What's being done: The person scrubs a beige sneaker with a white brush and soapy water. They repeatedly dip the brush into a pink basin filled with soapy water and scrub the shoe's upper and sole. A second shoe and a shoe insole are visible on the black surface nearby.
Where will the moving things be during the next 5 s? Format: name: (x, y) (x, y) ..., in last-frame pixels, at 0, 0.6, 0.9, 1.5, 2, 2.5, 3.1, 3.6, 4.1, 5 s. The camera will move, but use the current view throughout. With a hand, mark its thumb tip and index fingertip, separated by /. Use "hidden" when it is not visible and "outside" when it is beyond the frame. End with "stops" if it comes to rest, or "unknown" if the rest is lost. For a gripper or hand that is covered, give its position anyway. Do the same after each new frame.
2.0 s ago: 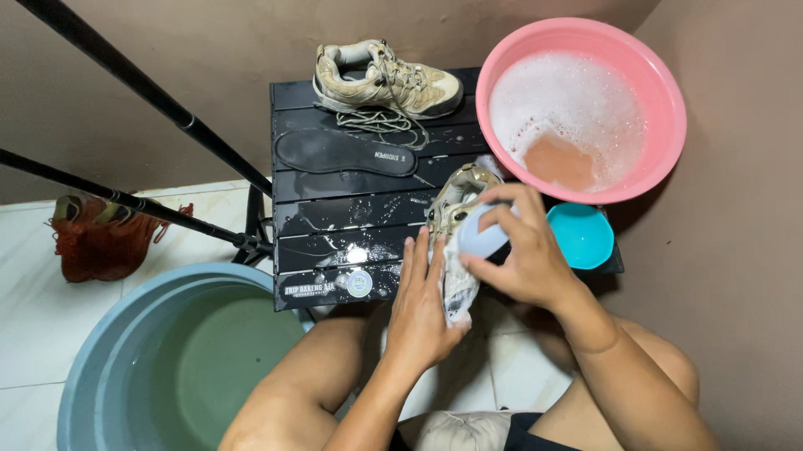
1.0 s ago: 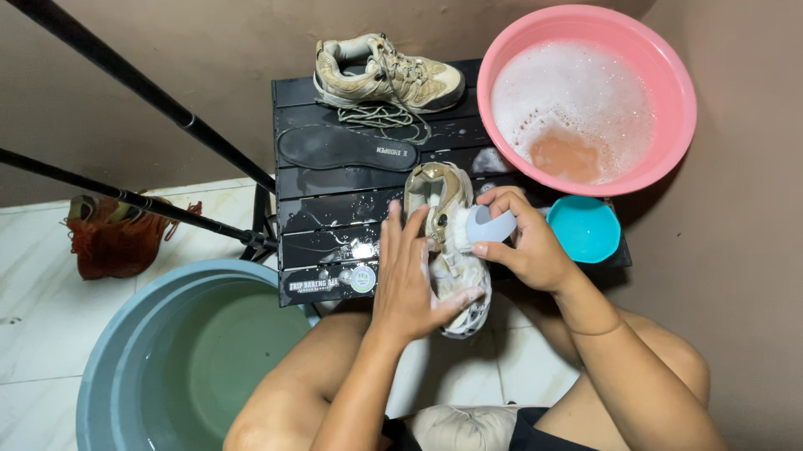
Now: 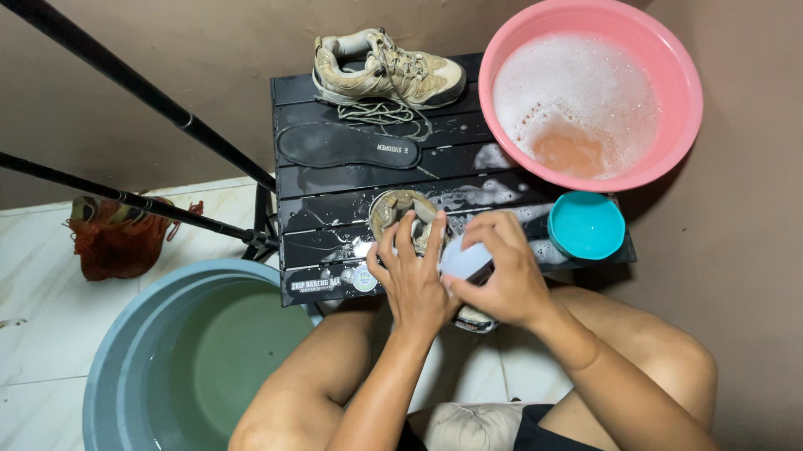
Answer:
white scrub brush: (464, 261) (484, 236) (486, 240) (469, 262) (466, 259) (469, 251) (472, 243) (475, 251) (483, 244) (484, 252)
left hand: (450, 275)/(441, 216) (468, 271)/(444, 221) (462, 268)/(447, 215) (465, 269)/(448, 215) (471, 271)/(446, 215) (467, 277)/(448, 215) (467, 265)/(451, 214) (469, 277)/(449, 213) (473, 267)/(450, 214) (467, 270)/(451, 210)
right hand: (451, 278)/(464, 251) (464, 248)/(493, 220) (465, 254)/(495, 230) (453, 284)/(473, 258) (455, 280)/(470, 256) (456, 278)/(476, 245) (457, 266)/(478, 238) (461, 275)/(480, 245) (468, 266)/(490, 237) (461, 276)/(486, 233)

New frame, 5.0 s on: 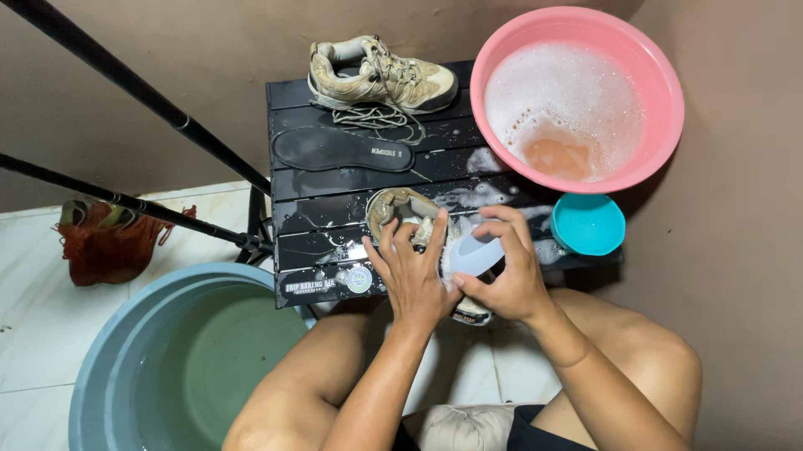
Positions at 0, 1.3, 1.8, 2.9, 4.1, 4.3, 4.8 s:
white scrub brush: (476, 253) (460, 278) (471, 261) (480, 273) (471, 253) (476, 234) (471, 233)
left hand: (459, 272)/(444, 212) (457, 263)/(441, 217) (483, 276)/(439, 216) (466, 287)/(440, 211) (470, 279)/(442, 212) (478, 286)/(441, 214) (475, 288)/(442, 213)
right hand: (454, 277)/(478, 235) (439, 303)/(457, 261) (453, 285)/(470, 239) (460, 296)/(480, 262) (448, 276)/(473, 241) (456, 253)/(481, 223) (451, 252)/(479, 229)

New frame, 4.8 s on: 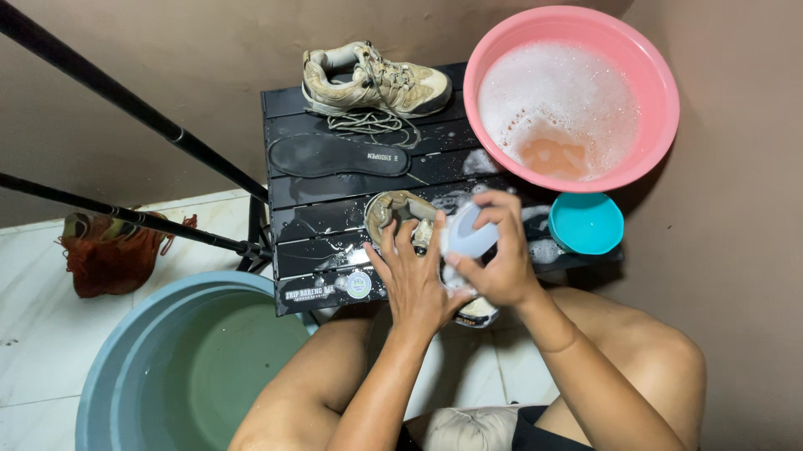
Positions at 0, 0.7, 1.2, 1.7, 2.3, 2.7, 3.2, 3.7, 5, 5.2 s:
white scrub brush: (469, 234) (468, 253) (481, 245) (557, 142) (463, 241) (478, 213) (477, 205) (477, 206) (464, 225) (451, 243)
left hand: (475, 289)/(439, 215) (453, 285)/(441, 214) (472, 290)/(441, 211) (469, 296)/(445, 215) (448, 283)/(441, 214) (454, 281)/(443, 212) (455, 282)/(443, 213) (463, 276)/(441, 215) (454, 284)/(439, 216) (454, 291)/(439, 215)
right hand: (449, 254)/(477, 230) (447, 275)/(466, 262) (464, 265)/(483, 243) (538, 158)/(564, 133) (442, 262)/(466, 229) (459, 230)/(486, 200) (457, 220)/(486, 190) (464, 214)/(488, 188) (448, 240)/(467, 211) (437, 271)/(452, 235)

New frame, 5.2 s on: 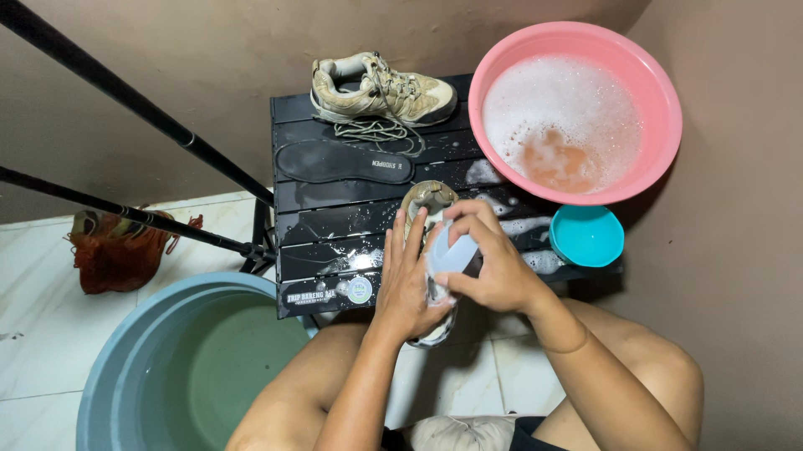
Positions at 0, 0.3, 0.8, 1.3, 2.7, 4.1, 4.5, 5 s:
white scrub brush: (450, 252) (464, 232) (457, 255) (452, 274) (476, 245) (476, 254) (465, 280) (461, 288)
left hand: (454, 300)/(440, 224) (459, 294)/(441, 223) (454, 302)/(439, 224) (453, 302)/(435, 221) (484, 319)/(441, 219) (449, 254)/(439, 223) (440, 254)/(441, 226) (441, 260)/(441, 232)
right hand: (437, 279)/(452, 244) (446, 250)/(467, 222) (442, 285)/(459, 252) (432, 303)/(454, 270) (461, 265)/(486, 243) (459, 278)/(481, 254) (453, 306)/(469, 274) (452, 315)/(464, 284)

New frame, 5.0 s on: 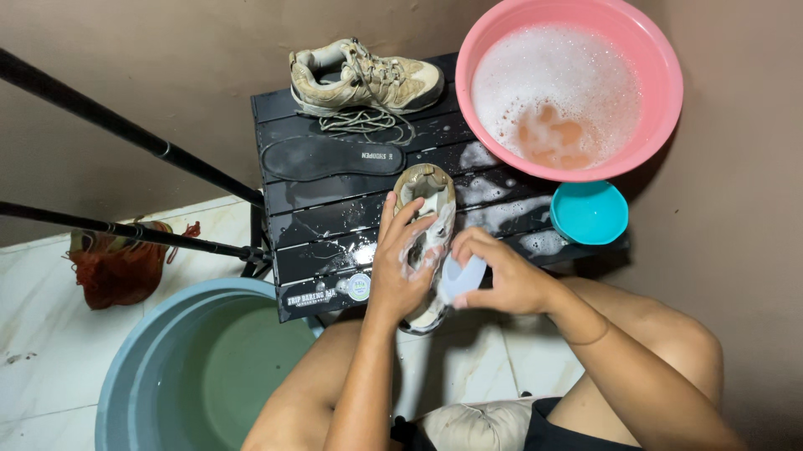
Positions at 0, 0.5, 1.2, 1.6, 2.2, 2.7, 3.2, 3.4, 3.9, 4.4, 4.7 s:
beige soapy sneaker without laces: (424, 248) (423, 246) (424, 246) (423, 247) (428, 243) (438, 261) (427, 254) (422, 255) (419, 252) (416, 255) (422, 253)
white scrub brush: (462, 276) (460, 268) (466, 224) (461, 251) (489, 243) (564, 137) (456, 253) (471, 221) (470, 218) (455, 232) (476, 199)
left hand: (439, 249)/(437, 220) (428, 236)/(438, 222) (431, 237)/(438, 219) (430, 238)/(436, 221) (449, 248)/(429, 209) (453, 280)/(427, 208) (445, 309)/(403, 209) (439, 310)/(393, 216) (431, 304)/(395, 216) (431, 303)/(397, 213) (429, 306)/(406, 215)
right hand: (455, 304)/(465, 271) (442, 301)/(460, 273) (449, 251)/(474, 229) (446, 281)/(467, 258) (478, 279)/(497, 249) (548, 152)/(572, 130) (439, 283)/(453, 243) (450, 238)/(476, 213) (445, 234)/(483, 217) (433, 258)/(464, 234) (450, 228)/(481, 204)

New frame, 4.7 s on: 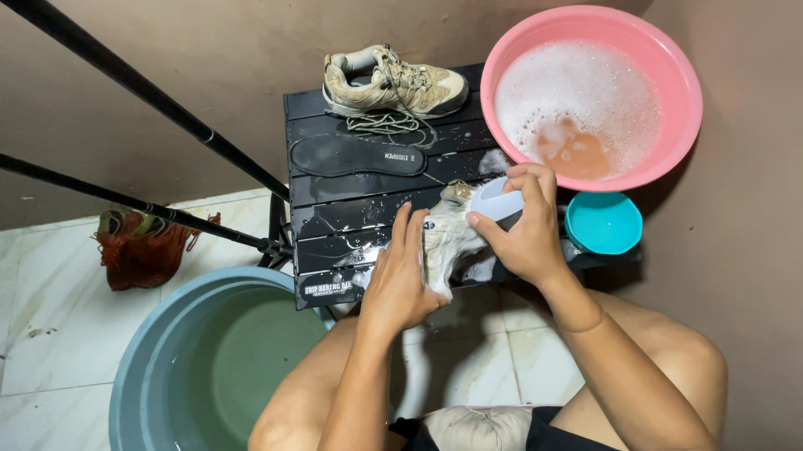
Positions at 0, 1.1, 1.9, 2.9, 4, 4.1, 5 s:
white scrub brush: (494, 203) (495, 227) (493, 232) (492, 223) (489, 207) (476, 225) (492, 205)
left hand: (442, 303)/(426, 214) (441, 303)/(435, 223) (446, 280)/(460, 246) (448, 271)/(462, 246) (455, 267)/(459, 246) (457, 267)/(459, 245) (453, 267)/(459, 252)
right hand: (467, 230)/(499, 208) (468, 242)/(505, 214) (470, 255)/(502, 227) (474, 237)/(502, 210) (467, 221)/(491, 193) (462, 230)/(488, 202) (474, 221)/(493, 193)

